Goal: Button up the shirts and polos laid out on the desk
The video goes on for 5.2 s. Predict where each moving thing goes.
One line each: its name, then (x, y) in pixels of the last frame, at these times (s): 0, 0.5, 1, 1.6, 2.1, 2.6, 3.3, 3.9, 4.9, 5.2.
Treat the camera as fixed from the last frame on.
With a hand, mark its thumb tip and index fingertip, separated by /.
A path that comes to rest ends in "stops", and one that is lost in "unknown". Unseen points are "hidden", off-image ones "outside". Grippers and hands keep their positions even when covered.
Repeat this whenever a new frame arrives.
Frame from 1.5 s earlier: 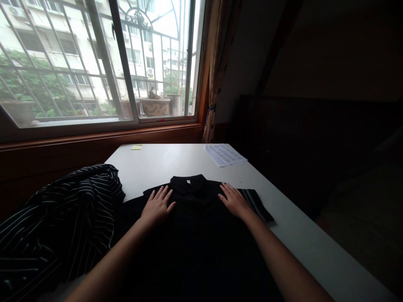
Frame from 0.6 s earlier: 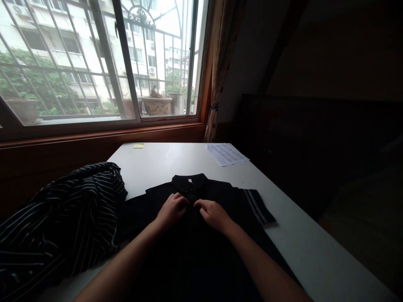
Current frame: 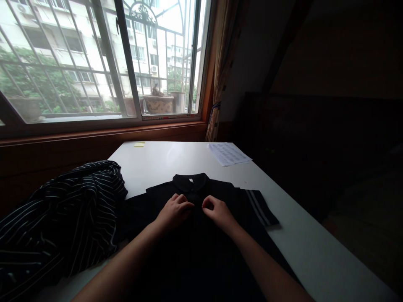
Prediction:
left hand: (189, 211)/(195, 207) (191, 213)/(198, 210) (190, 213)/(197, 211) (188, 217)/(197, 210) (196, 211)/(198, 210) (195, 212)/(198, 211) (198, 206)/(196, 205) stops
right hand: (204, 207)/(203, 207) (205, 205)/(195, 201) (203, 205)/(203, 208) (205, 210)/(207, 203) (204, 210)/(205, 203) (205, 210)/(205, 204) (204, 207)/(205, 203) (203, 208)/(204, 202) (201, 208)/(203, 208) (201, 209)/(200, 207)

